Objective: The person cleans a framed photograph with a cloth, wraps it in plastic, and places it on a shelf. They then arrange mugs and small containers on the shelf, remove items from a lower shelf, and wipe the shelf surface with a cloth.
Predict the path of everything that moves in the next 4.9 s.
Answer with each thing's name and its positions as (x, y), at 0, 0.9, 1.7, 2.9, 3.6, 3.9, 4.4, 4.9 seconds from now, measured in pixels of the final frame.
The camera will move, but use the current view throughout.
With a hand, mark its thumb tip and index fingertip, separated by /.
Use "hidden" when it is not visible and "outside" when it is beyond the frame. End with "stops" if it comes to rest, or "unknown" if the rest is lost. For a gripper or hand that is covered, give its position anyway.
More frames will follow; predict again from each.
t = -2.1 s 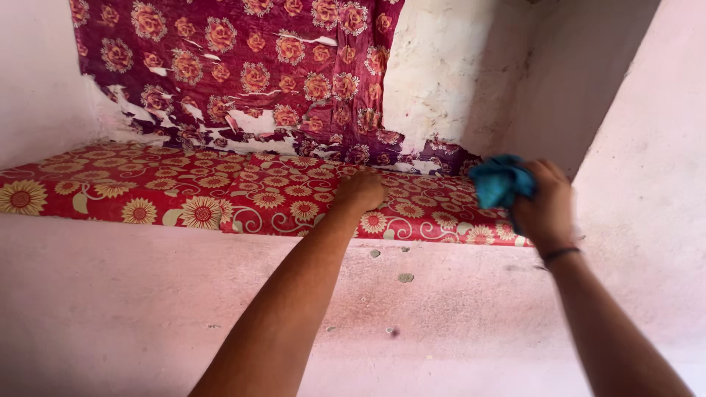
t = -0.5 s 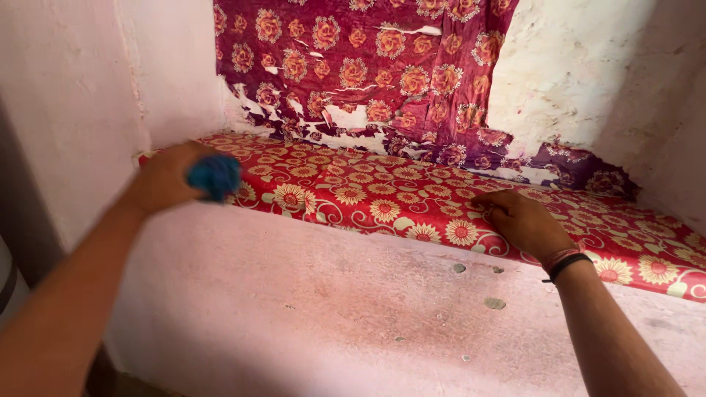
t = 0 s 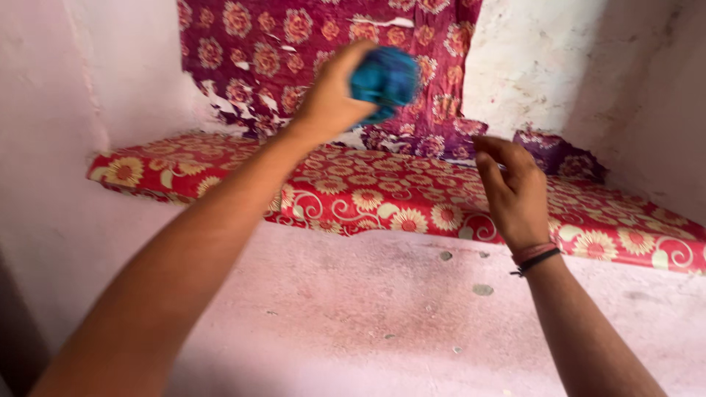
blue cloth: (384, 82) outside outside outside outside outside outside outside
left hand: (385, 105)/(383, 47) (408, 374)/(428, 331) outside outside outside outside outside outside
right hand: (483, 154)/(479, 138) (504, 356)/(503, 349) outside outside outside outside outside outside

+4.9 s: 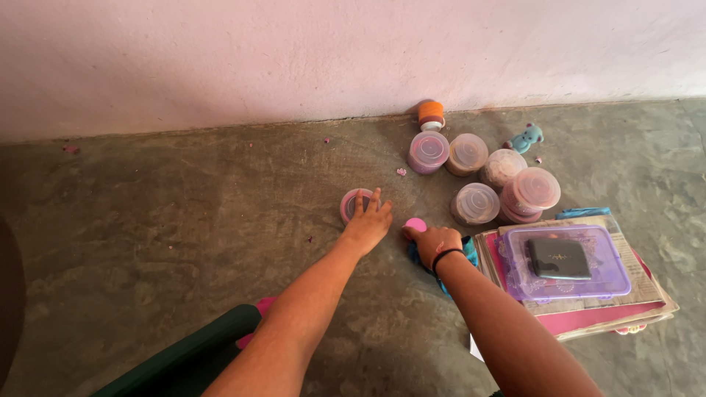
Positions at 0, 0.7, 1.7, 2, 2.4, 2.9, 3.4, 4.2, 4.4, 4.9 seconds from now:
blue cloth: (439, 262) (422, 255) (423, 256) (398, 264) (386, 263) (406, 242) (429, 229) (420, 231) (415, 189) (439, 29)
clear round container with hinged lid: (357, 205) (353, 201) (350, 207) (351, 217) (344, 224) (330, 218) (376, 196) (381, 186) (398, 113) (370, 72)
stack of pink and gold bangles: hidden hidden (348, 210) (348, 216) (316, 237) (239, 251) (268, 217) (263, 260) stops
left hand: (378, 226)/(384, 217) (377, 225)/(382, 202) (373, 234)/(365, 226) (360, 228)/(355, 223) (350, 211)/(361, 212) (323, 210)/(336, 203) (299, 219)/(296, 223) (329, 209)/(308, 211) (347, 136)/(369, 159) (367, 44)/(376, 71)
right hand: (418, 239)/(404, 229) (411, 233)/(393, 215) (416, 234)/(409, 225) (399, 248)/(387, 212) (364, 252)/(364, 201) (387, 233)/(373, 179) (416, 218)/(412, 163) (406, 213)/(409, 155) (413, 155)/(427, 115) (459, 16)/outside

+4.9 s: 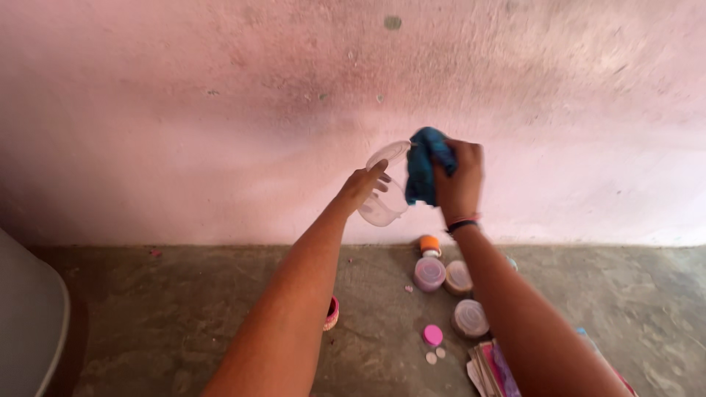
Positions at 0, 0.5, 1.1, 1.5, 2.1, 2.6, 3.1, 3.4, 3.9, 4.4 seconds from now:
blue cloth: (427, 165) (369, 196) (379, 186) (405, 178) (427, 171) (425, 178) (377, 180) (433, 160) (402, 155) (388, 151)
clear round container with hinged lid: (385, 193) (367, 182) (384, 167) (396, 167) (410, 160) (378, 127) (352, 123) (360, 121) (386, 99) (377, 95)
left hand: (381, 165)/(387, 181) (379, 147)/(382, 174) (388, 139)/(396, 167) (383, 129)/(391, 136) (407, 132)/(413, 114) (370, 134)/(384, 139) (367, 121)/(393, 135) (372, 115)/(395, 128) (397, 132)/(415, 140) (384, 107)/(416, 115)
right hand: (439, 159)/(446, 145) (359, 216)/(369, 192) (368, 208)/(373, 193) (384, 186)/(388, 167) (429, 147)/(414, 150) (420, 158)/(429, 153) (380, 193)/(375, 175) (441, 168)/(445, 159) (392, 170)/(409, 127) (395, 169)/(390, 145)

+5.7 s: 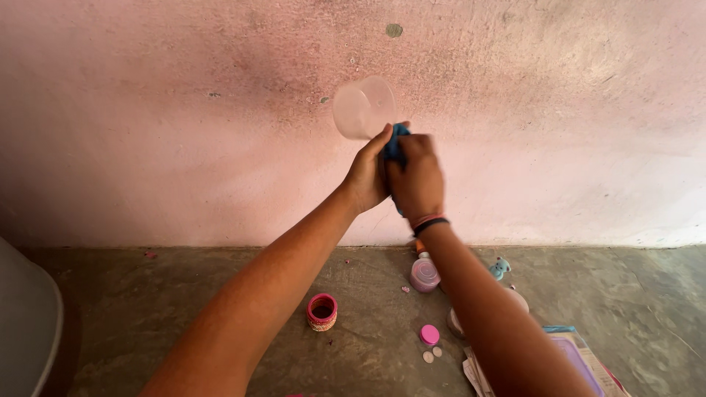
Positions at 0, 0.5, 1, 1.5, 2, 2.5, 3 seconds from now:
blue cloth: (395, 149) (373, 198) (388, 209) (424, 195) (409, 217) (375, 176) (372, 204)
clear round container with hinged lid: (364, 110) (361, 127) (356, 120) (345, 122) (349, 127) (360, 115) (365, 121)
left hand: (382, 126)/(405, 128) (378, 130)/(402, 154) (378, 132)/(398, 139) (367, 124)/(391, 130) (369, 133)/(388, 143) (376, 125)/(400, 143) (386, 141)/(399, 155)
right hand: (394, 159)/(399, 139) (387, 215)/(366, 195) (384, 195)/(388, 187) (423, 176)/(419, 164) (404, 213)/(404, 203) (366, 194)/(373, 164) (367, 203)/(376, 189)

